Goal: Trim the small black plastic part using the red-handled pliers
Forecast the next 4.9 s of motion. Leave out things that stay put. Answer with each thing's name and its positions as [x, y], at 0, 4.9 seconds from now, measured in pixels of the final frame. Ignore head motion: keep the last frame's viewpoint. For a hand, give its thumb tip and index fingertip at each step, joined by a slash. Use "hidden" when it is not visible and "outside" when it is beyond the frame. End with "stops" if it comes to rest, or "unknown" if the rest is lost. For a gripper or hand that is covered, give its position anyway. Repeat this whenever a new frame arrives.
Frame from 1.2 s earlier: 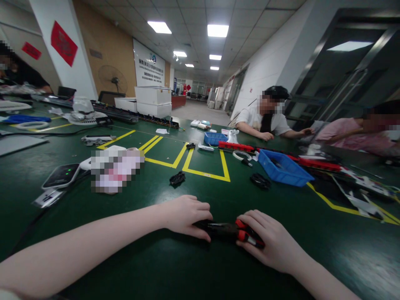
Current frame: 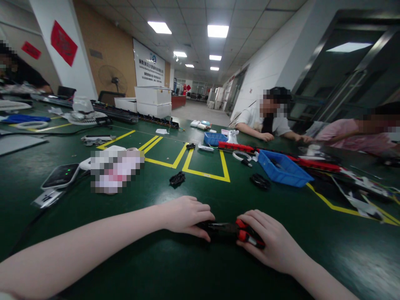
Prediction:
right hand: [242, 239]/[237, 221] [277, 272]/[265, 237]

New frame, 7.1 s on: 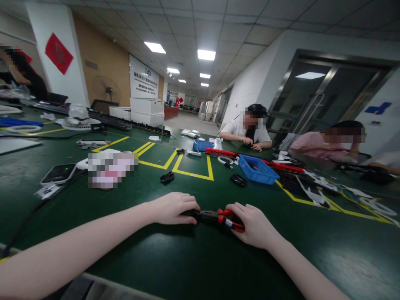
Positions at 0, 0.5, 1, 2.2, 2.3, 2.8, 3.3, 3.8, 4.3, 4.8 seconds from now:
left hand: [195, 223]/[199, 213] [194, 219]/[199, 214] [194, 223]/[201, 213] [195, 223]/[188, 212] [195, 224]/[188, 212] [193, 225]/[189, 213] [194, 225]/[190, 212] [195, 224]/[190, 211] [195, 223]/[191, 211] [195, 222]/[193, 211]
right hand: [232, 226]/[226, 211] [231, 225]/[226, 211] [232, 226]/[228, 211] [233, 224]/[228, 209] [233, 224]/[228, 209] [233, 225]/[228, 209] [234, 220]/[228, 204] stops

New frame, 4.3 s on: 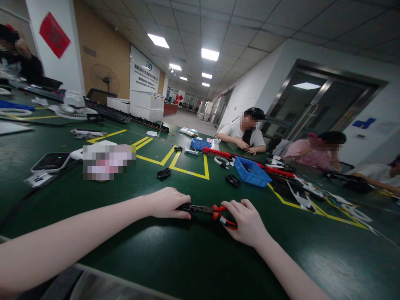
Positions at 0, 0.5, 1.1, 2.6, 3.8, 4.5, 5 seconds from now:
left hand: [190, 219]/[186, 207] [190, 218]/[189, 208] [190, 217]/[189, 207] [191, 218]/[186, 208] [190, 216]/[190, 207] [189, 215]/[196, 205] [189, 215]/[197, 205]

